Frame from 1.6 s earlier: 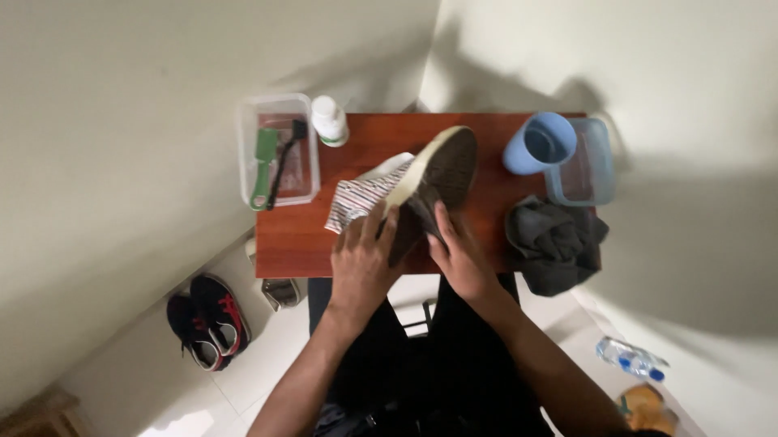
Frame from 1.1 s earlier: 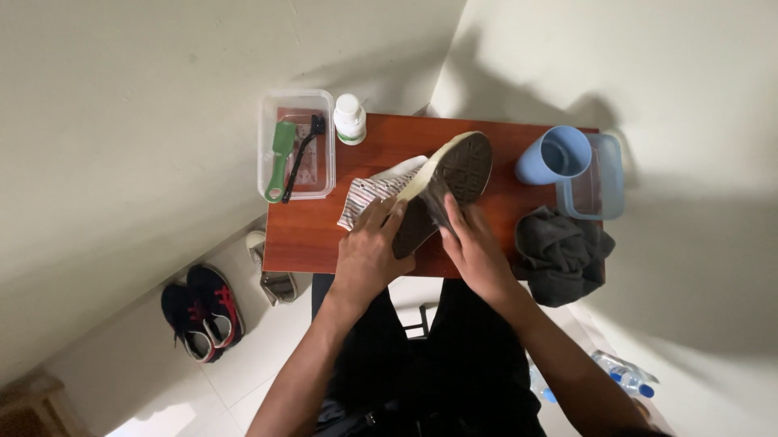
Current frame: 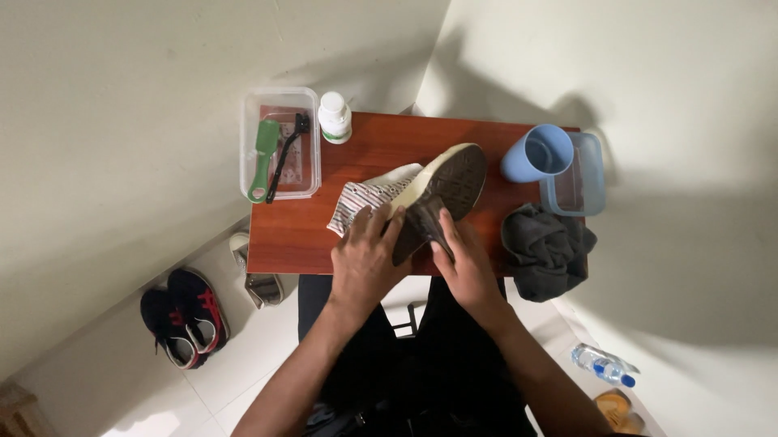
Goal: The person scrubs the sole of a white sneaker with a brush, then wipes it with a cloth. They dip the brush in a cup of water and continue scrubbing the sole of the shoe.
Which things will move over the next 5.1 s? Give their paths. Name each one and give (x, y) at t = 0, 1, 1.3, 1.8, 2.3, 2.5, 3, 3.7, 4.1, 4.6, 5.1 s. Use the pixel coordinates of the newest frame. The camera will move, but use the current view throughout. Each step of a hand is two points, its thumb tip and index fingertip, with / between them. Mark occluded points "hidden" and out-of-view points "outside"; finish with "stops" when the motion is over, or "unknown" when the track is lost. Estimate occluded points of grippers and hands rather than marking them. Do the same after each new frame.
dark brown scrubbing brush: (436, 226) (423, 209) (444, 239) (439, 236) (428, 219) (442, 246) (442, 237) (453, 239) (445, 223) (429, 209) (419, 213)
right hand: (431, 244)/(441, 203) (420, 226)/(425, 188) (439, 256)/(446, 219) (435, 254)/(443, 215) (425, 238)/(432, 201) (438, 264)/(446, 227) (437, 252)/(445, 217) (446, 253)/(454, 217) (440, 240)/(448, 201) (425, 224)/(433, 188) (415, 229)/(423, 192)

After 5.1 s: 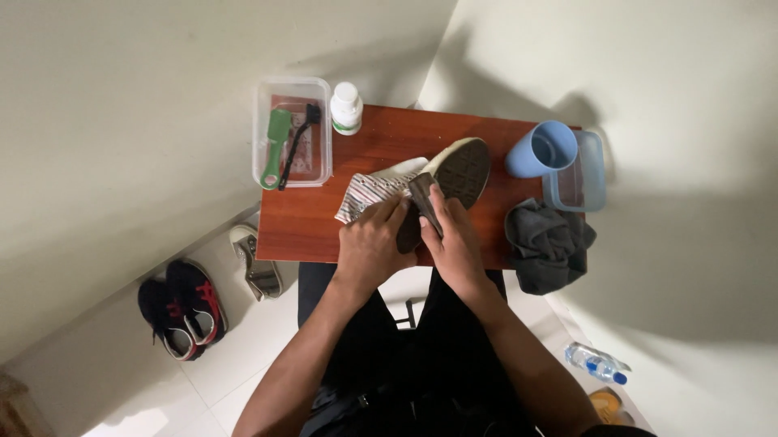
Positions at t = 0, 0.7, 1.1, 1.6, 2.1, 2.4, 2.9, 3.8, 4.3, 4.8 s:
dark brown scrubbing brush: (428, 203) (436, 208) (447, 234) (453, 243) (444, 225) (443, 205) (443, 203) (447, 230) (436, 218) (437, 202)
right hand: (422, 219)/(432, 182) (430, 224)/(440, 188) (440, 250)/(453, 214) (444, 258)/(457, 225) (436, 239)/(449, 202) (438, 219)/(449, 184) (438, 216)/(450, 182) (440, 246)/(454, 210) (429, 233)/(444, 199) (433, 217)/(441, 182)

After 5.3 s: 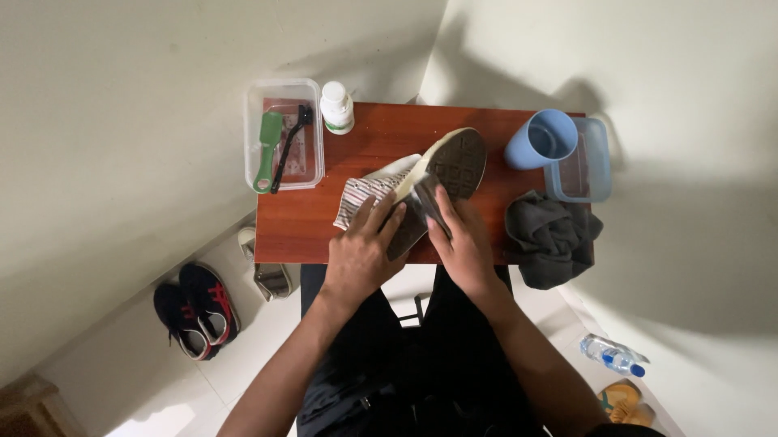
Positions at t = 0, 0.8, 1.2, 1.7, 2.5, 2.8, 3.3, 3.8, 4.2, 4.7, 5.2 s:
striped white high-top sneaker: (415, 191) (413, 192) (413, 192) (412, 190) (414, 197) (415, 199) (415, 214) (408, 218) stops
dark brown scrubbing brush: (434, 203) (430, 213) (428, 200) (436, 216) (432, 206) (438, 213) (437, 212) (454, 236) (441, 227) (433, 208) (434, 218)
left hand: (403, 248)/(405, 207) (408, 250)/(407, 209) (407, 251)/(408, 209) (407, 249)/(409, 209) (408, 258)/(410, 209) (411, 259)/(411, 211) (402, 265)/(404, 217) (402, 265)/(404, 225) stops
right hand: (430, 220)/(436, 184) (428, 228)/(433, 192) (425, 215)/(431, 179) (435, 233)/(441, 195) (427, 221)/(435, 184) (432, 229)/(444, 191) (432, 228)/(443, 189) (446, 253)/(461, 213) (435, 242)/(448, 205) (426, 223)/(437, 183) (428, 232)/(439, 195)

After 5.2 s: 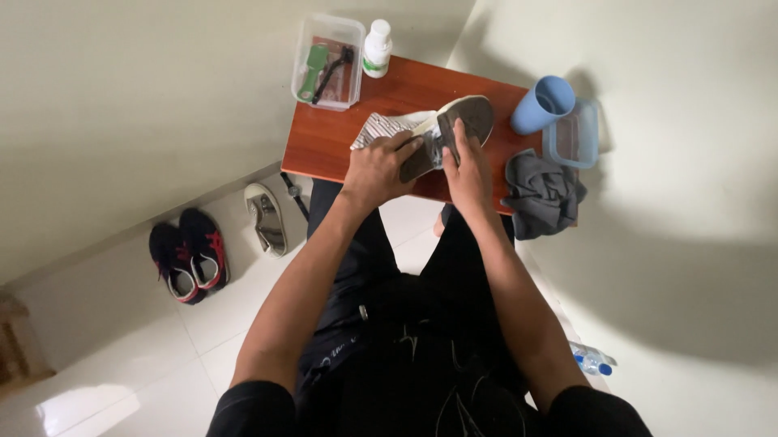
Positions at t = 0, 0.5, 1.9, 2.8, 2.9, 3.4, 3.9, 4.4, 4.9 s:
dark brown scrubbing brush: (450, 137) (449, 142) (462, 145) (456, 140) (457, 153) (447, 124) (458, 166) (440, 137) (435, 131)
right hand: (443, 150)/(457, 117) (444, 158)/(454, 124) (438, 153)/(471, 136) (441, 152)/(460, 121) (440, 164)/(463, 132) (442, 143)/(453, 111) (453, 187)/(466, 154) (437, 158)/(450, 123) (430, 150)/(442, 116)

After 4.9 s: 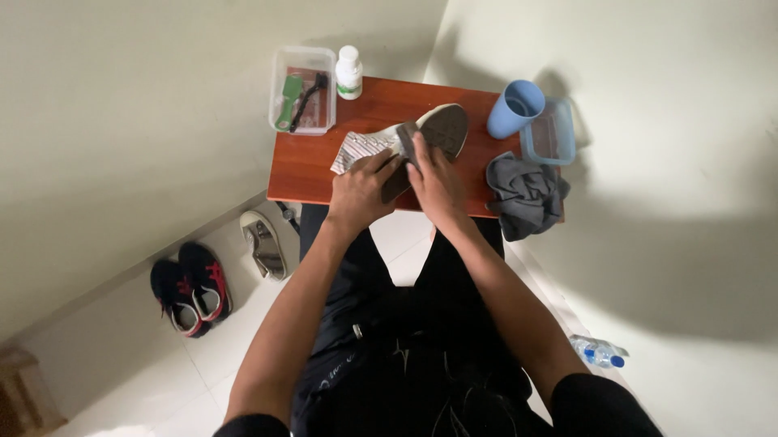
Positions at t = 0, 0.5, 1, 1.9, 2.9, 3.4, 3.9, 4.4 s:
dark brown scrubbing brush: (411, 147) (429, 185) (422, 166) (430, 185) (413, 138) (428, 157) (437, 175) (417, 157)
right hand: (408, 165)/(416, 132) (428, 204)/(436, 172) (419, 188)/(429, 155) (427, 203)/(437, 171) (410, 158)/(416, 123) (426, 175)/(434, 143) (435, 193)/(441, 160) (414, 173)/(419, 139)

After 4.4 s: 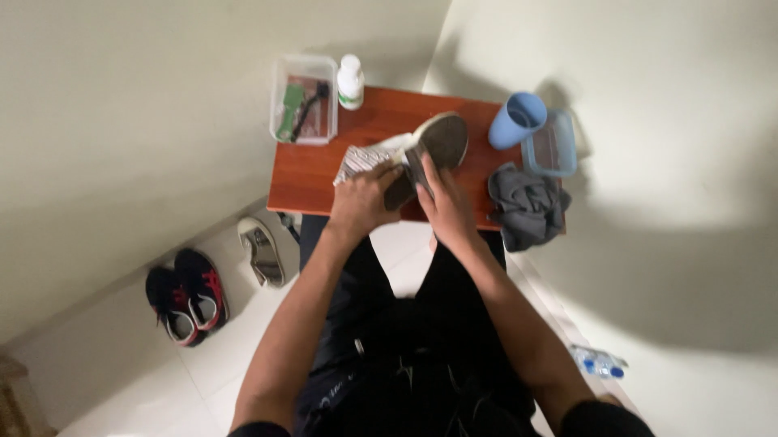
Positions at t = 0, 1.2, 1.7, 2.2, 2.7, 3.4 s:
dark brown scrubbing brush: (419, 170) (410, 164) (408, 164) (440, 200) (473, 196) (479, 189)
left hand: (399, 213)/(401, 173) (402, 218)/(393, 168) (399, 220)/(393, 172) (394, 219)/(395, 172) (396, 201)/(378, 165) (473, 216)/(469, 191)
right hand: (416, 187)/(422, 152) (408, 184)/(414, 153) (407, 184)/(412, 151) (439, 214)/(448, 185) (479, 205)/(463, 211) (477, 206)/(466, 205)

